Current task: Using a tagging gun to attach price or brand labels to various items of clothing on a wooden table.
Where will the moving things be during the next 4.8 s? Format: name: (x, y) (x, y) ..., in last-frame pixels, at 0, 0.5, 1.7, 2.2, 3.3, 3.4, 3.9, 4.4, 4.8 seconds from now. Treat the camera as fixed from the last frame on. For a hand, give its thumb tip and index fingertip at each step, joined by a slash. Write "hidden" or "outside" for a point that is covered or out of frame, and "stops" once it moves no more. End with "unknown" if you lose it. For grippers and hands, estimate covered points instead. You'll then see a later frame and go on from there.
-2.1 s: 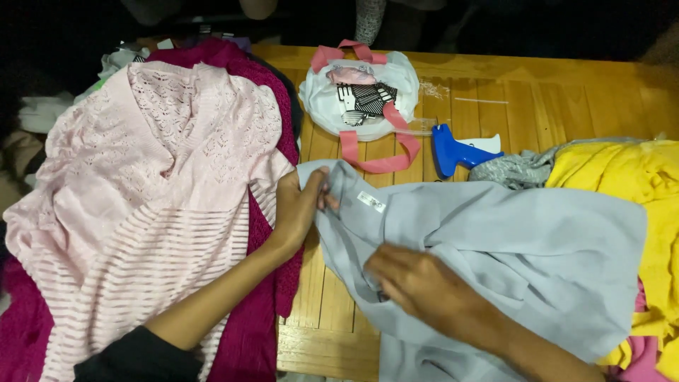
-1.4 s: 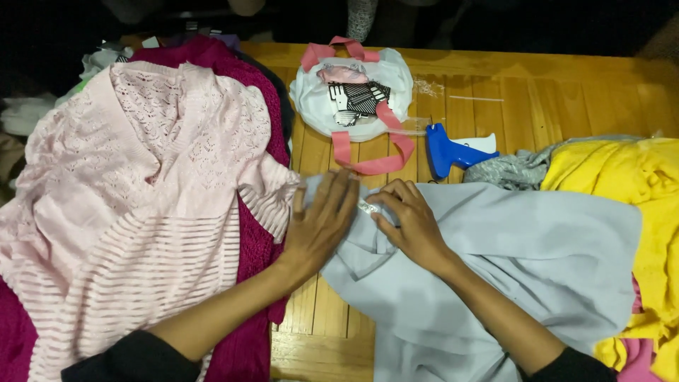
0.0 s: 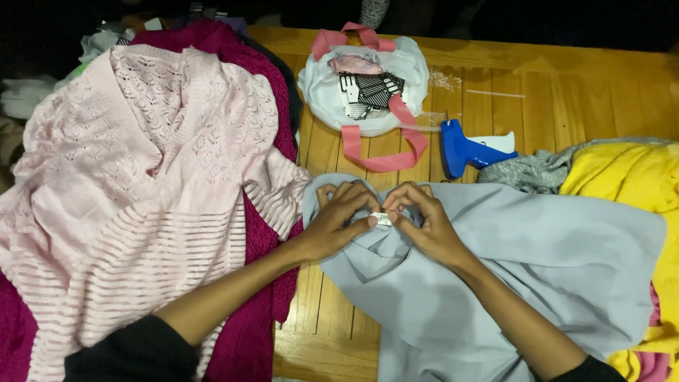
blue tagging gun: (467, 150) (467, 150) (467, 150) (467, 150) (477, 130) (489, 123) (500, 120) (495, 122) (495, 125)
left hand: (378, 221)/(372, 219) (383, 226)/(378, 217) (382, 216)/(371, 217) (383, 229)/(380, 218) (376, 143)/(369, 111) (375, 144)/(371, 110) (372, 145)/(373, 113) (370, 151)/(376, 124) (371, 151)/(380, 124)
right hand: (388, 217)/(383, 206) (384, 220)/(384, 205) (390, 215)/(394, 219) (392, 209)/(390, 199) (479, 152)/(489, 119) (487, 147)/(500, 115) (494, 145)/(506, 111) (488, 147)/(500, 113) (488, 150)/(492, 121)

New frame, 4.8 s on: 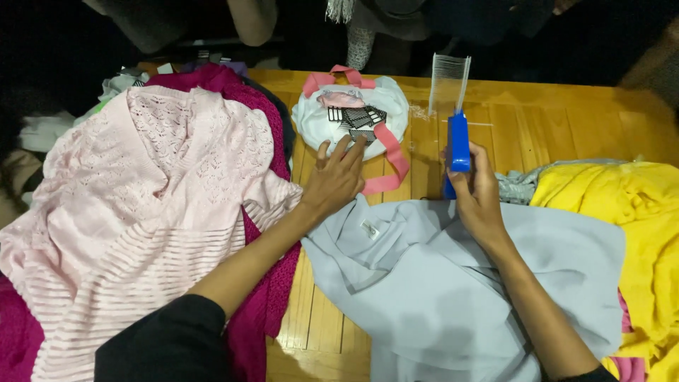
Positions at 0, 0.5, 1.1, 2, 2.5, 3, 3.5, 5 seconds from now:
light gray blouse: (474, 286) (474, 286) (474, 286) (474, 286) (474, 286) (481, 286) (484, 286) (492, 279)
blue tagging gun: (458, 146) (468, 175) (418, 250) (401, 257) (402, 261) (433, 244) (426, 244) (427, 253)
black-and-white striped tag: (362, 137) (348, 146) (373, 241) (354, 247) (364, 255) (402, 235) (394, 237) (394, 256)
left hand: (356, 173)/(363, 149) (340, 171)/(342, 165) (365, 249)/(353, 232) (358, 252)/(346, 252) (367, 263)/(361, 259) (359, 241)/(375, 222) (351, 277)/(355, 271) (360, 249)/(367, 243)
right hand: (454, 168)/(456, 143) (444, 180)/(439, 169) (397, 255)/(391, 241) (406, 253)/(379, 259) (405, 262)/(385, 257) (434, 240)/(414, 237) (426, 239)/(406, 240) (422, 256)/(409, 252)

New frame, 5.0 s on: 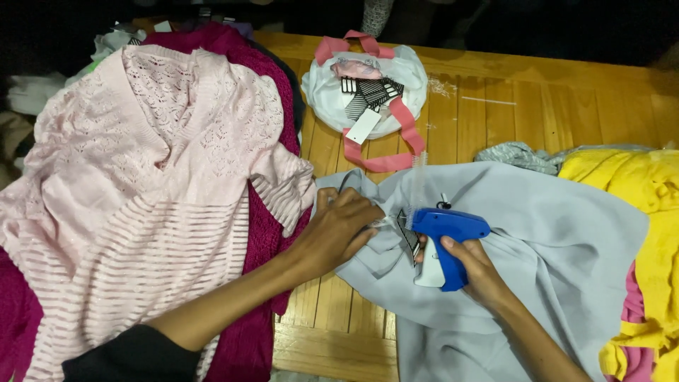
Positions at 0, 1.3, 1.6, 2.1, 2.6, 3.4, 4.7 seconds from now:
blue tagging gun: (446, 236) (442, 239) (439, 239) (432, 246) (431, 244) (434, 245) (493, 203)
black-and-white striped tag: (407, 237) (405, 241) (403, 239) (399, 243) (399, 243) (381, 236) (373, 235)
left hand: (374, 229)/(381, 222) (370, 238)/(386, 210) (375, 249)/(388, 215) (390, 262)/(390, 242) (391, 250)/(391, 214) (368, 216)/(367, 217) (360, 211)/(370, 209)
right hand: (438, 238)/(423, 233) (437, 248)/(425, 225) (433, 251)/(420, 232) (421, 246)/(402, 262) (423, 246)/(405, 253) (427, 250)/(407, 250) (499, 209)/(471, 181)

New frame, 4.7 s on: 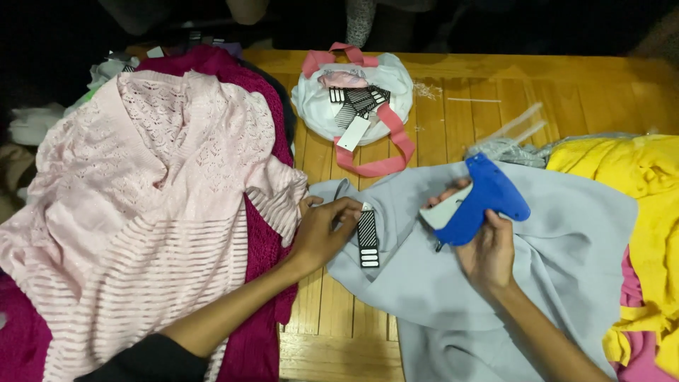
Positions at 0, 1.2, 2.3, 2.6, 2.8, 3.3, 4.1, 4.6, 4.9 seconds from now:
light gray blouse: (499, 263) (495, 266) (485, 284) (478, 280) (473, 281) (475, 279) (465, 268) (455, 270) (454, 273)
blue tagging gun: (483, 198) (446, 141) stops
black-and-white striped tag: (368, 239) (376, 200) stops
left hand: (355, 216)/(365, 213) (324, 206)/(321, 196) (304, 217)/(300, 200) (296, 180)/(288, 182) (297, 173)/(291, 179) (323, 228)/(304, 175) (276, 166)/(255, 128) (281, 174)/(239, 108) (281, 170)/(236, 121)
right hand: (488, 205)/(460, 179) (450, 204)/(431, 192) (456, 246)/(463, 248) (553, 206)/(557, 216) (481, 257)/(470, 256) (450, 232)/(458, 192) (531, 182)/(543, 190) (512, 193)/(516, 196) (494, 220)/(528, 213)

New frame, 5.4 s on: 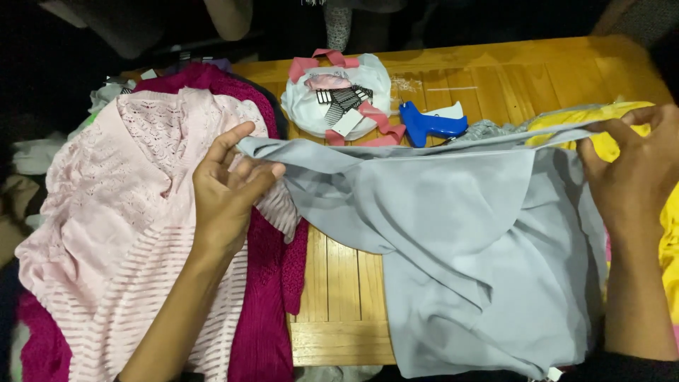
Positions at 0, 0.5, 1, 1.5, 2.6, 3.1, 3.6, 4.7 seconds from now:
light gray blouse: (462, 244) (473, 242) (477, 242) (472, 240) (471, 252) (410, 279) (198, 378) (196, 201)
left hand: (280, 169)/(252, 125) (309, 191)/(327, 164) (315, 224)/(313, 203) (278, 161)/(292, 167) (324, 204)/(340, 185) (277, 192)/(289, 170) (58, 230)/(77, 197) (90, 113)/(53, 96)
right hand: (589, 137)/(595, 122) (598, 129)/(640, 122) (651, 115)/(657, 125) (529, 173)/(545, 122) (441, 232)/(437, 223) (435, 271)/(415, 259) (331, 353)/(313, 338) (189, 83)/(185, 60)

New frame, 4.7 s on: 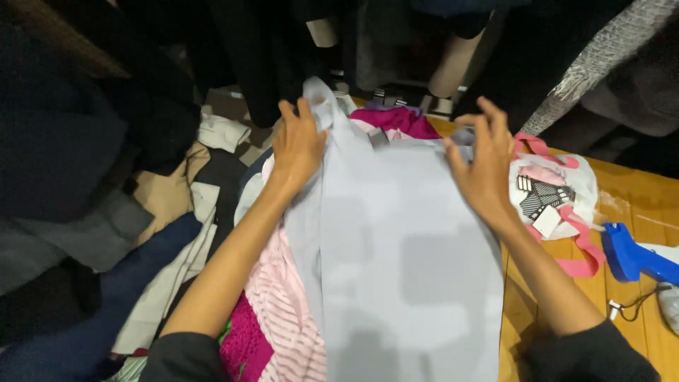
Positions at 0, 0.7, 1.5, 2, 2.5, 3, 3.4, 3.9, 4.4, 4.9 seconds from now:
light gray blouse: (398, 249) (398, 265) (410, 276) (390, 278) (367, 296) (349, 289) (341, 281) (350, 243) stops
left hand: (325, 129)/(305, 106) (297, 299)/(299, 300) outside/(354, 336) (157, 337)/(159, 281) (231, 379)/(196, 326) outside/(361, 328) outside/(402, 343) outside outside outside
right hand: (447, 142)/(457, 122) (422, 293)/(431, 248) outside/(474, 353) outside/(530, 369) outside outside/(422, 338) outside/(485, 355) outside/(629, 380) outside outside

